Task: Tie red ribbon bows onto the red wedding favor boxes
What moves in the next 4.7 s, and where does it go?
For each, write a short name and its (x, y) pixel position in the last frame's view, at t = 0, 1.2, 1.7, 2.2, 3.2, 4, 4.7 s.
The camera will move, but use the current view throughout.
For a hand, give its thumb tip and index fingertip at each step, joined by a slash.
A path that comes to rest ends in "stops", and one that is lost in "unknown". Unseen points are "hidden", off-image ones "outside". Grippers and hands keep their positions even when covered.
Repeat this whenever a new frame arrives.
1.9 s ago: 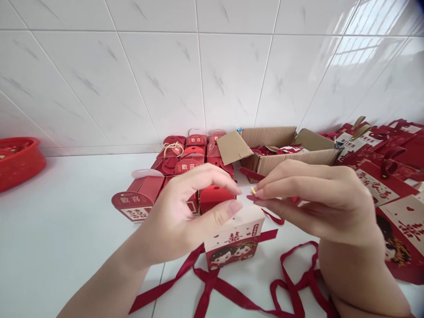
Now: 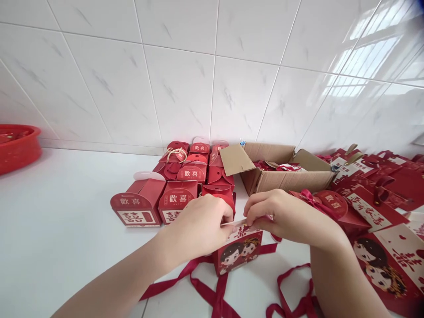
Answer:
red and cream favor box with cartoon couple: (238, 247) (240, 249) (244, 249) (248, 248) (263, 240) (251, 225) (258, 229)
short red handle strap with gold fastener: (273, 234) (266, 225) (258, 215) (270, 222) (285, 214) (283, 221) (289, 221)
left hand: (235, 223)/(220, 236) (258, 214)/(241, 236) (256, 215)/(248, 233) (249, 212)/(246, 229) (253, 218)/(253, 220) (243, 197)/(239, 202) (247, 203)/(246, 211)
right hand: (255, 220)/(251, 232) (273, 217)/(264, 235) (265, 226)/(261, 240) (255, 227)/(258, 231) (287, 225)/(286, 235) (258, 199)/(256, 201) (262, 197)/(263, 187)

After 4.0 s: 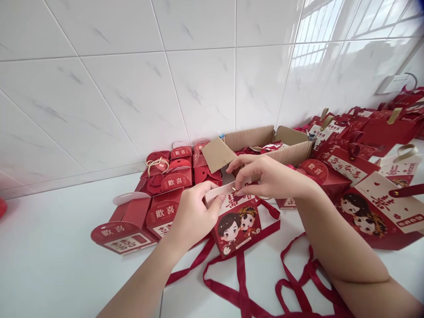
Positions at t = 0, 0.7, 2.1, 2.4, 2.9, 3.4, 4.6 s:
red and cream favor box with cartoon couple: (237, 221) (235, 228) (218, 219) (220, 219) (250, 229) (244, 225) (221, 239)
short red handle strap with gold fastener: (266, 207) (265, 209) (227, 173) (230, 169) (269, 203) (265, 212) (250, 252)
left hand: (224, 195)/(222, 201) (223, 203)/(224, 211) (203, 186)/(192, 203) (207, 194)/(197, 207) (247, 247)/(250, 258) (234, 238)/(244, 240) (214, 222)/(225, 230)
right hand: (240, 193)/(239, 195) (237, 193)/(235, 182) (248, 170)/(249, 174) (257, 155)/(249, 157) (264, 203)/(251, 202) (268, 209)/(244, 213) (252, 232)/(239, 236)

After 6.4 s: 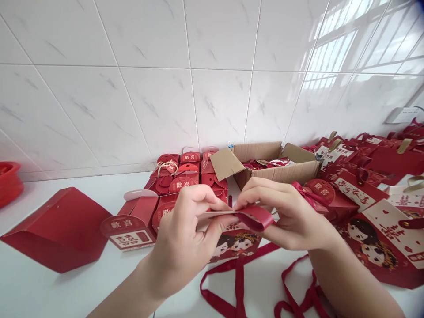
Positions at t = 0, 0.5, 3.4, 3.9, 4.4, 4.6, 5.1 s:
red and cream favor box with cartoon couple: (233, 237) (231, 235) outside stops
short red handle strap with gold fastener: (256, 217) (251, 197) outside stops
long red ribbon: (299, 292) (299, 292) (321, 289) (256, 204) (272, 217) stops
open brown cardboard box: (268, 166) (268, 166) (268, 166) (270, 162) (285, 160) (288, 159) (299, 156)
left hand: (227, 216)/(220, 207) (222, 207)/(216, 198) unknown
right hand: (251, 222)/(239, 215) (236, 217)/(231, 203) (283, 235)/(277, 236) (263, 179)/(253, 170) (277, 189)/(267, 195) (282, 192)/(271, 198) (282, 197)/(269, 195)

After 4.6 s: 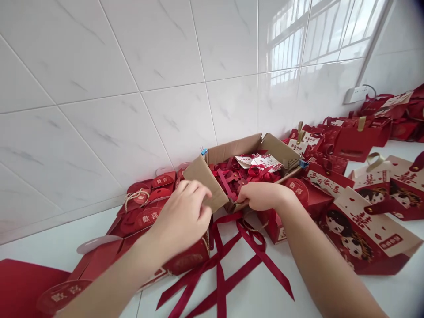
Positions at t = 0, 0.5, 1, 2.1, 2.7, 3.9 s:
open brown cardboard box: (246, 171) (256, 165) (259, 167) (258, 162) (238, 183) (238, 183)
white folded card with wedding couple print: (257, 162) (257, 162) (257, 162) (260, 138) (215, 151) (299, 109)
short dark red handle strap: hidden hidden hidden (250, 137) (190, 183) (252, 228)
left hand: (203, 204)/(212, 200) (240, 175)/(235, 171) (239, 173)/(235, 169) (256, 138)/(253, 138) (192, 170)/(183, 165) (248, 228)/(256, 235)
right hand: (253, 204)/(244, 212) (251, 213)/(241, 211) (249, 217)/(241, 213) (240, 209)/(234, 203) (250, 155)/(241, 132) (307, 128)/(302, 143)

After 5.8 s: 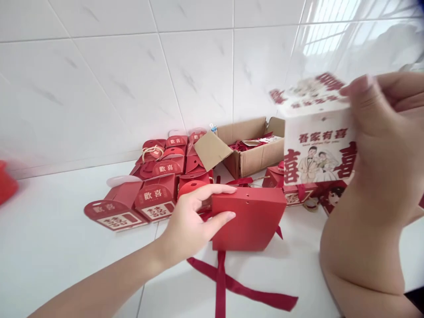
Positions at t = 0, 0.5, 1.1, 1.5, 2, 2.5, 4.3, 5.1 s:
white folded card with wedding couple print: (318, 137) (262, 189) (238, 205) (244, 202) (247, 203) (244, 199) hidden (237, 223)
plain red favor box: (246, 219) (233, 206) (237, 212) (243, 212) (249, 211) (247, 211) hidden (231, 227)
left hand: (232, 212)/(234, 192) (232, 199)/(230, 188) (215, 191)/(218, 194) (242, 191)/(242, 191) (244, 191)/(241, 187) (243, 189)/(239, 186) unknown
right hand: (353, 88)/(317, 105) (266, 175)/(264, 168) (252, 186)/(259, 194) (255, 185)/(266, 198) (260, 185)/(257, 194) (273, 185)/(267, 192) (251, 206)/(243, 196) (255, 168)/(250, 171)

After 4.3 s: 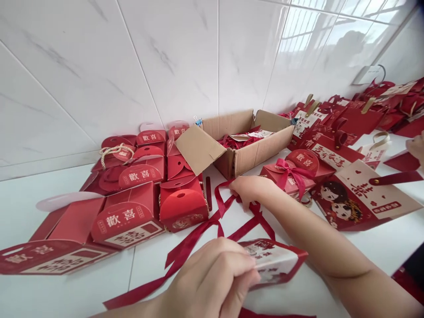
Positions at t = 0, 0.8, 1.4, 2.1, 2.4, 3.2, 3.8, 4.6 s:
white folded card with wedding couple print: hidden (252, 253) (234, 222) (233, 233) (229, 234) (230, 232) (225, 231) (232, 224)
plain red favor box: hidden (255, 270) (235, 238) (234, 247) (231, 248) (232, 249) (228, 247) (232, 241)
short dark red handle strap: hidden (249, 174) (295, 140) (245, 247) (241, 244) (242, 245) (243, 242) (253, 249)
right hand: (250, 211)/(238, 200) (253, 170)/(247, 173) (306, 129)/(302, 123) (251, 218)/(248, 245) (244, 219)/(243, 236) (248, 221)/(242, 240) (253, 219)/(235, 235) (267, 226)/(265, 255)

